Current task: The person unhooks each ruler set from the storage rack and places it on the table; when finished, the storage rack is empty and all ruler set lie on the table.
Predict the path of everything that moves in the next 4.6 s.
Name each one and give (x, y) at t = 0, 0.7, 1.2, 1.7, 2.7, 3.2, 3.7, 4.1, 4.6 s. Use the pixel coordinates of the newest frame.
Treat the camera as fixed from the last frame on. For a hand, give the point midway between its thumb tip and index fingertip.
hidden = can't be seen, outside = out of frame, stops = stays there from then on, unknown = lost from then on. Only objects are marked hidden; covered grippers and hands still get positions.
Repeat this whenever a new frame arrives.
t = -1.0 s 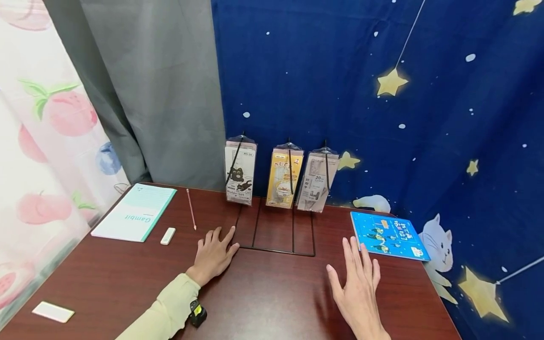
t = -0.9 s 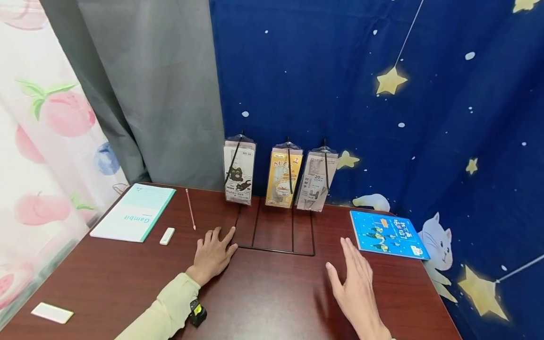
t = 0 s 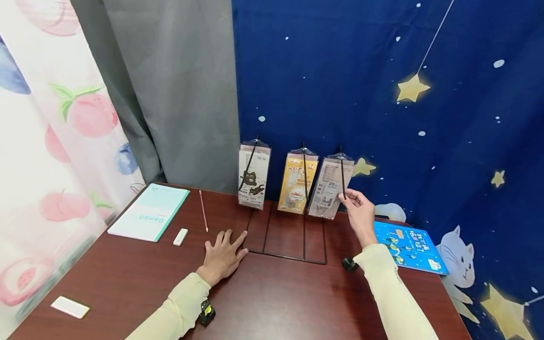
pale pink 20 cm ruler set: (330, 188) (330, 192) (329, 214) (334, 233) (414, 293) (413, 301) (412, 308) (413, 310) (410, 293)
right hand: (338, 191) (338, 197) (338, 216) (345, 236) (424, 291) unknown

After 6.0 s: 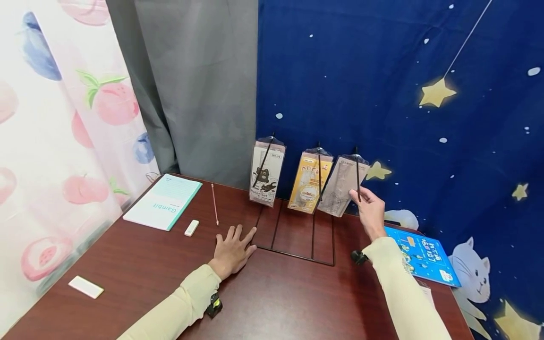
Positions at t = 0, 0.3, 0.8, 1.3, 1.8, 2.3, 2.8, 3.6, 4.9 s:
clear ruler set in pale pack: (343, 186) (343, 189) (344, 199) (343, 214) (342, 230) (343, 239) (357, 260) (384, 307) (378, 313)
right hand: (348, 188) (348, 192) (352, 201) (350, 217) (351, 232) (352, 241) (368, 261) (392, 314) (392, 301)

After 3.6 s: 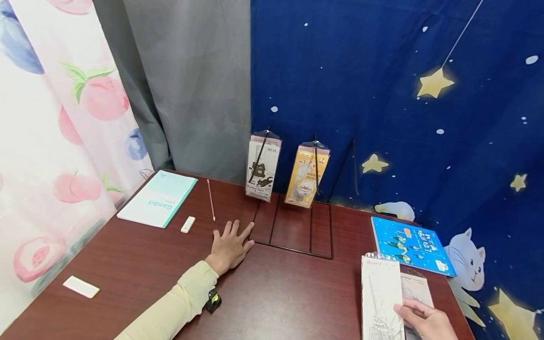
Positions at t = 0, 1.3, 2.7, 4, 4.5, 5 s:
yellow duck ruler set: (307, 176) (307, 176) (306, 176) (306, 206) (308, 228) (316, 250)
right hand: (389, 305) (389, 293) (313, 178) (314, 200) (318, 221) (326, 245)

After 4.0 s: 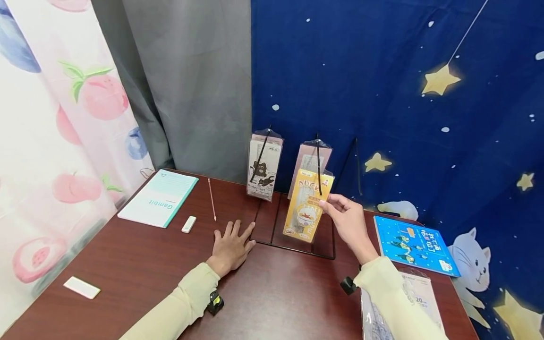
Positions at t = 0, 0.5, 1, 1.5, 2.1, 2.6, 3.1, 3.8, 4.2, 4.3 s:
yellow duck ruler set: (308, 206) (310, 228) (319, 251) (331, 292) (336, 299) (337, 303) stops
right hand: (316, 199) (320, 222) (329, 245) (342, 277) (344, 288) (346, 295) (347, 295) (332, 222) (325, 189) (322, 180)

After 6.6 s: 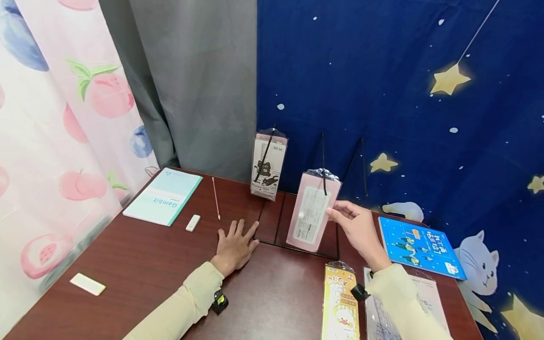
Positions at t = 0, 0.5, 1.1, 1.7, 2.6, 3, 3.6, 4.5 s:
pink ruler set with white label: (313, 212) (318, 233) (320, 274) (301, 296) (298, 302) stops
left hand: (253, 233) (253, 232) (253, 232) (252, 232) (253, 232) (253, 232) (252, 233) (245, 194)
right hand: (323, 207) (329, 228) (334, 268) (313, 286) (310, 290) (323, 278) (330, 243) (329, 246)

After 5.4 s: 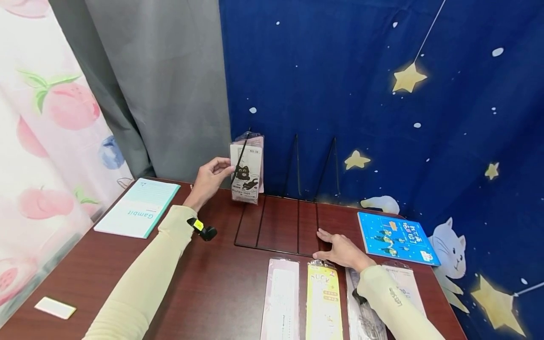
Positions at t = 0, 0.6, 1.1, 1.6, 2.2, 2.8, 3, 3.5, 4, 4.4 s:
black cat ruler set: (246, 174) (245, 183) (241, 206) (235, 230) (238, 285) (238, 294) (237, 296) (236, 301) stops
left hand: (228, 165) (226, 174) (220, 194) (213, 218) (218, 264) (223, 278) (223, 278) (223, 286) (220, 285) (211, 251)

